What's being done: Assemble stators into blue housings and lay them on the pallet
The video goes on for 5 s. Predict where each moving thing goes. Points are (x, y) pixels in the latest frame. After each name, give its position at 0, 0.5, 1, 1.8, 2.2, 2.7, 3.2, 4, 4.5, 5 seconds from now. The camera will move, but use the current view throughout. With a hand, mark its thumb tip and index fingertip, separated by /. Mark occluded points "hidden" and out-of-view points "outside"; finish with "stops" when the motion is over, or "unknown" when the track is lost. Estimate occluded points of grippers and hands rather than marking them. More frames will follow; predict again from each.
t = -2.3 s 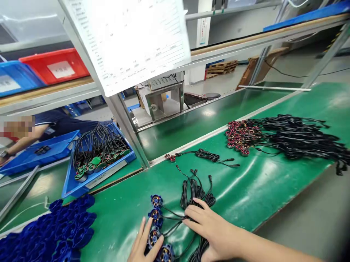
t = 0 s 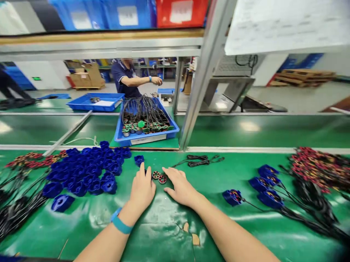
red-wound stator with black cable: (162, 178) (169, 179) (165, 177) (162, 174) (168, 183) hidden hidden (170, 185) (167, 187) (167, 186)
blue plastic housing: hidden hidden hidden (153, 178) (152, 177) hidden hidden (164, 188) stops
left hand: (149, 180)/(149, 168) (159, 182)/(164, 171) (155, 177)/(157, 169) (157, 179)/(158, 169) (158, 179)/(157, 169) unknown
right hand: (165, 189)/(161, 169) (177, 175)/(172, 164) (181, 170)/(179, 171) (162, 178)/(163, 176) (166, 190)/(170, 186) unknown

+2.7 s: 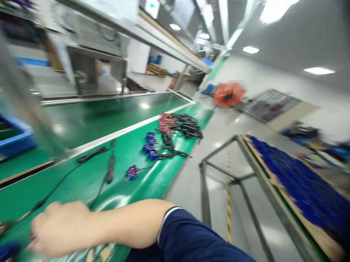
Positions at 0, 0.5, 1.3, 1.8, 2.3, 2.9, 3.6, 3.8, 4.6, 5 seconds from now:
red-wound stator with black cable: hidden hidden (39, 242) (37, 248) (38, 245) (42, 242) (40, 245) (41, 245) (50, 243) (43, 239)
blue plastic housing: hidden hidden (46, 243) (50, 242) (46, 243) (52, 240) (53, 241) (55, 239) (55, 243) (31, 236)

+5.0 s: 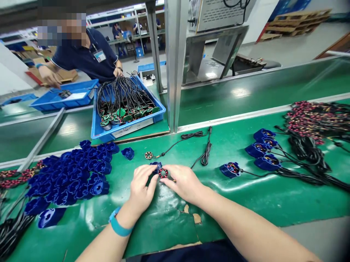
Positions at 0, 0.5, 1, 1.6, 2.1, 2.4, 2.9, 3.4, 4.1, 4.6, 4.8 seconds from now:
red-wound stator with black cable: (163, 173) (161, 177) (165, 168) (165, 164) (166, 167) (164, 172) (163, 174) (163, 173) (163, 175) (159, 171) (159, 171)
blue plastic housing: (156, 167) (156, 167) (156, 167) (163, 169) (160, 170) (161, 174) (162, 176) (163, 175) (163, 176) (159, 171) (159, 172)
left hand: (155, 176)/(157, 168) (156, 178)/(161, 174) (153, 174)/(149, 156) (171, 176)/(157, 161) (164, 177)/(159, 163) (165, 178)/(162, 168) (165, 179)/(165, 165) (165, 180)/(163, 166) (165, 179)/(161, 166) (164, 174)/(162, 168) (167, 178)/(161, 169)
right hand: (161, 180)/(161, 169) (160, 183)/(160, 173) (162, 174)/(164, 166) (164, 166)/(167, 161) (165, 171)/(166, 166) (162, 176)/(163, 169) (165, 177)/(162, 171) (166, 179)/(163, 172) (165, 190)/(163, 174) (173, 168)/(172, 168) (172, 167)/(172, 165)

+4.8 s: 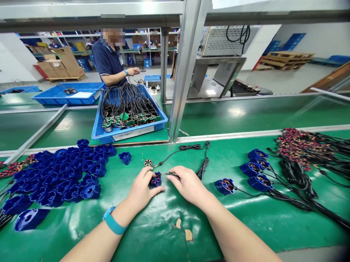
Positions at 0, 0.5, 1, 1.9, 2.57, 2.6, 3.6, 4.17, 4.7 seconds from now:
red-wound stator with black cable: (155, 179) (160, 182) (160, 181) (157, 181) (158, 181) (158, 181) (192, 168) hidden hidden
blue plastic housing: (155, 180) (160, 183) (159, 181) (158, 181) (158, 182) (158, 181) (192, 169) (198, 158) (198, 158)
blue plastic housing: (125, 158) (125, 158) (125, 158) (125, 158) (125, 158) (125, 158) (125, 158) (133, 163) (139, 165)
left hand: (163, 187)/(157, 177) (160, 188)/(164, 175) (162, 187)/(161, 177) (161, 186)/(161, 179) (163, 188)/(160, 178) (163, 188)/(160, 178) (149, 173)/(145, 158) (138, 170)/(138, 162) (141, 168)/(134, 157)
right hand: (169, 176)/(169, 175) (170, 174)/(173, 180) (164, 176)/(167, 191) (159, 180)/(163, 190) (161, 179)/(167, 183) (161, 179)/(167, 183) (193, 164)/(195, 167) (149, 186)/(149, 171) (157, 139)/(158, 124)

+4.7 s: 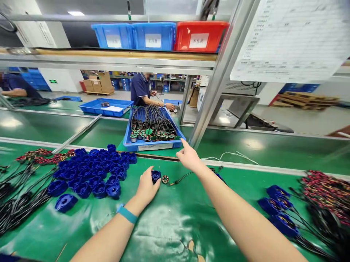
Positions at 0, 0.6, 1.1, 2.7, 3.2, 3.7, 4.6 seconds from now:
copper-wound stator with black cable: (165, 179) (166, 200) (165, 197) hidden (163, 191) (168, 189) (176, 187)
blue plastic housing: (156, 176) (156, 178) (159, 179) (139, 164) outside hidden hidden
blue plastic housing: hidden hidden hidden hidden hidden (54, 168) (172, 187)
left hand: (157, 178)/(153, 166) (158, 179)/(154, 170) (162, 182)/(159, 172) (147, 168)/(140, 160) outside (64, 167)/(62, 165) (169, 192)/(174, 180)
right hand: (178, 154)/(179, 142) (166, 203)/(164, 194) (163, 202)/(164, 192) unknown

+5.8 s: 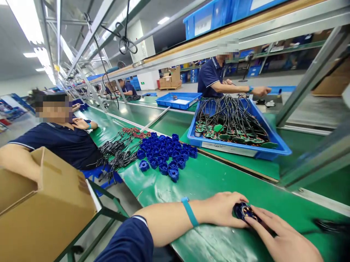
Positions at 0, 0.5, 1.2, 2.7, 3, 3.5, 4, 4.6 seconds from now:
copper-wound stator with black cable: (246, 211) (245, 202) (249, 207) (248, 207) (247, 209) (250, 211) (248, 211) (240, 201)
blue plastic housing: (241, 211) (244, 203) (241, 206) (243, 208) (245, 209) (248, 211) (247, 211) (239, 200)
left hand: (252, 229)/(251, 201) (241, 210)/(243, 194) (243, 217)/(248, 203) (241, 214)/(249, 198) (242, 216)/(250, 197) (242, 219)/(251, 196) (244, 218)/(254, 196) (243, 206)/(248, 200)
right hand: (250, 217)/(246, 212) (257, 216)/(257, 212) (269, 214)/(265, 222) (255, 215)/(247, 201) (256, 216)/(248, 205) (249, 220)/(246, 206) (242, 228)/(243, 210) (264, 220)/(258, 217)

